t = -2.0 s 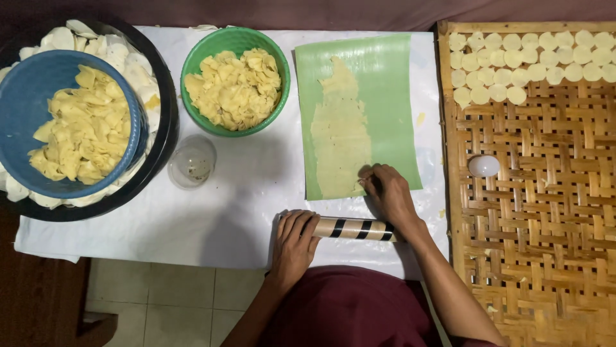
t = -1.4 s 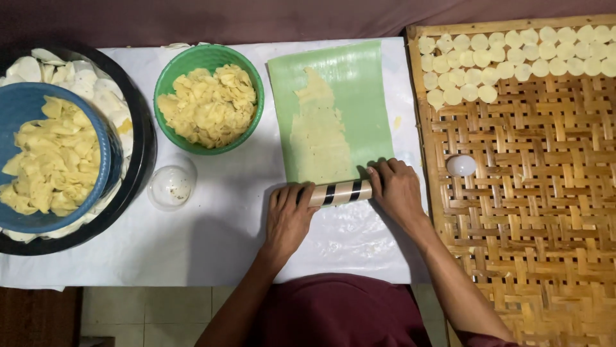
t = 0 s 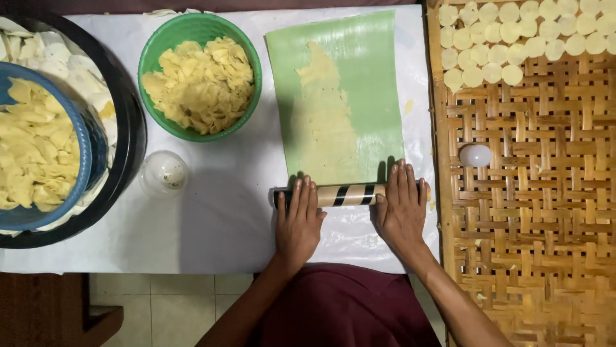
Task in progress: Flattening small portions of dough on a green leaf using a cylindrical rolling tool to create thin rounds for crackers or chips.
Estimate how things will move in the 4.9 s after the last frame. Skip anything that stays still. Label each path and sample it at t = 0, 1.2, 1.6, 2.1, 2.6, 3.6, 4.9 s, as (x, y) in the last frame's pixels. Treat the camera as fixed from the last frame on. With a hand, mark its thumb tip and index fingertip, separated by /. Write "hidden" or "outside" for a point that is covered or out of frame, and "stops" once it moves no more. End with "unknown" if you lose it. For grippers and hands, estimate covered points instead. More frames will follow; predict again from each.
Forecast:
black-striped rolling pin: (350, 195) (340, 239) (338, 238) (341, 236) (337, 236) (333, 231) (342, 224)
left hand: (327, 211)/(315, 184) (316, 245)/(314, 231) (315, 243)/(314, 228) (316, 241)/(316, 225) (316, 241)/(315, 225) (323, 231)/(321, 220) (316, 228)/(326, 213)
right hand: (379, 193)/(393, 165) (345, 196)/(343, 204) (332, 194)/(330, 197) (348, 192)/(345, 186) (355, 190)/(358, 188) (239, 106)/(230, 87) (276, 132)/(261, 115)

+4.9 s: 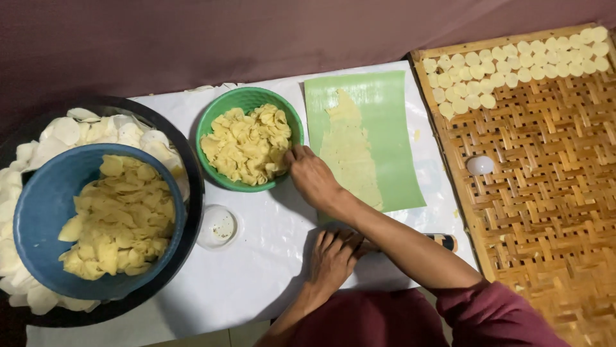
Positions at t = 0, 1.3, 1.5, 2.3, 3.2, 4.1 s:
black-striped rolling pin: (375, 243) (393, 247) (396, 249) (393, 228) (383, 195) (386, 206)
small dough lump: (288, 158) (379, 197) (377, 200) (387, 199) hidden hidden
left hand: (352, 252)/(360, 235) (372, 262)/(370, 238) (376, 262)/(374, 240) (366, 238)/(368, 217) (366, 174)/(361, 151) (370, 200)/(357, 175)
right hand: (303, 172)/(289, 159) (381, 202)/(382, 191) (378, 205)/(376, 194) (402, 199)/(396, 195) (394, 179)/(398, 156) (387, 207)/(399, 181)

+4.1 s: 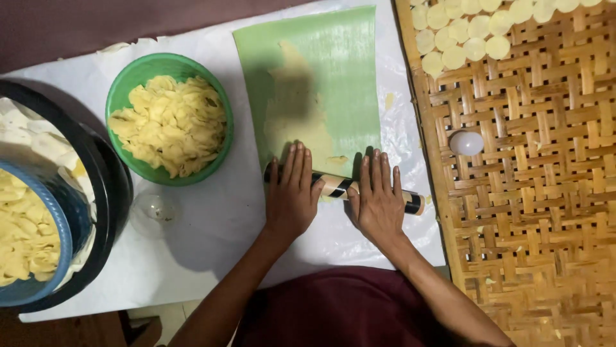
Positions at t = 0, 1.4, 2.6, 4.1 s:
black-striped rolling pin: (344, 188) (349, 219) (348, 225) (333, 178)
left hand: (325, 180)/(310, 151) (309, 229)/(305, 212) (310, 230)/(312, 218) (309, 160)/(295, 134)
right hand: (346, 188)/(363, 156) (355, 223)/(357, 207) (354, 177)/(350, 168) (357, 151)/(370, 116)

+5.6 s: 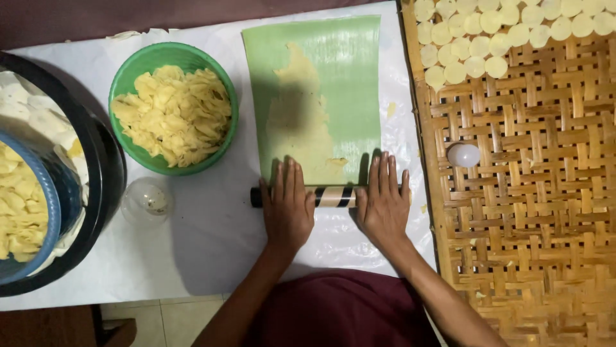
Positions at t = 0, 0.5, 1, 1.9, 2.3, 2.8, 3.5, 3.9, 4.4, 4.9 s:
black-striped rolling pin: (331, 197) (330, 168) (334, 208) (335, 209) (327, 175) (326, 183) (325, 196) (330, 208) (334, 205) (346, 173)
left hand: (315, 191)/(299, 164) (320, 130)/(295, 100) (319, 215)/(305, 191) (318, 218)/(318, 198) (312, 156)/(298, 130) (314, 171)/(301, 144) (319, 192)/(301, 165) (322, 217)/(310, 190) (305, 208)/(313, 194) (332, 178)/(319, 147)
right hand: (358, 187)/(374, 158) (359, 129)/(383, 98) (359, 216)/(375, 187) (369, 202)/(377, 198) (365, 148)/(376, 119) (361, 170)/(379, 140) (359, 194)/(375, 164) (363, 219)/(381, 191) (380, 222)/(388, 198) (368, 182)/(383, 150)

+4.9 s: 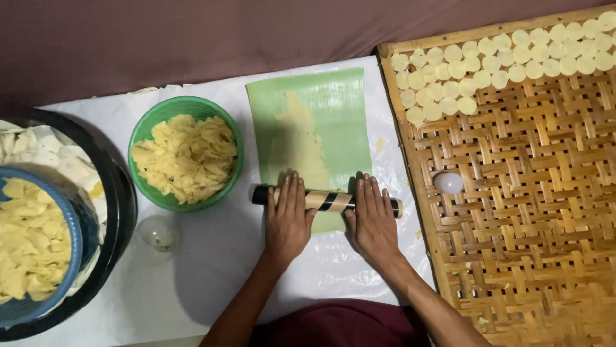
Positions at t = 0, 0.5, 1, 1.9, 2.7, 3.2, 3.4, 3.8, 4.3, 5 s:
black-striped rolling pin: (327, 201) (322, 170) (329, 174) (324, 159) (294, 187) (277, 218) (272, 222) (258, 227) (256, 227) (256, 235)
green leaf sheet: (312, 151) (312, 151) (312, 151) (312, 138) (311, 140) (306, 140) (305, 138) (310, 129) (310, 145) (310, 145)
left hand: (316, 207)/(303, 180) (321, 141)/(302, 112) (325, 157)/(304, 127) (323, 179)/(326, 151) (289, 225)/(276, 207) (274, 237)/(264, 226) (270, 242)/(263, 230) (258, 245)/(252, 236) (256, 243)/(250, 234) (251, 247)/(249, 238)
right hand: (347, 209)/(358, 181) (351, 146)/(364, 120) (353, 160)/(368, 134) (359, 124)/(373, 122) (348, 210)/(349, 214) (341, 189)/(344, 189) (347, 184)/(344, 179) (367, 185)/(371, 169) (243, 176)/(239, 168) (218, 151)/(193, 129)

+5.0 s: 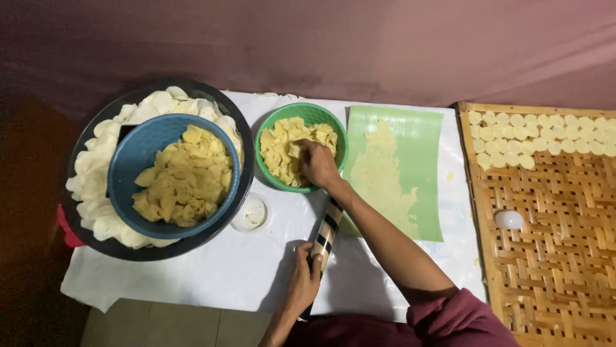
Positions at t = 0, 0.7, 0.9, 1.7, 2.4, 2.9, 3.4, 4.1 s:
black-striped rolling pin: (322, 247) (325, 249) (322, 247) (323, 254) (351, 248) (376, 246) (396, 235) (394, 240)
green leaf sheet: (394, 172) (394, 172) (394, 172) (394, 172) (394, 172) (394, 172) (388, 185) (388, 192)
small dough lump: hidden hidden hidden (325, 155) (412, 221) (414, 231) hidden hidden
left hand: (318, 256)/(314, 249) (323, 257)/(317, 250) (321, 254)/(315, 249) (321, 255)/(315, 250) (347, 262)/(338, 251) (380, 267)/(367, 242) (386, 246)/(393, 224) (401, 251)/(403, 221)
right hand: (309, 166)/(295, 144) (293, 152)/(295, 139) (301, 178)/(305, 179) (325, 164)/(322, 151) (413, 230)/(418, 216) (445, 244)/(453, 240) (422, 262)/(423, 251) (417, 242)/(421, 227)

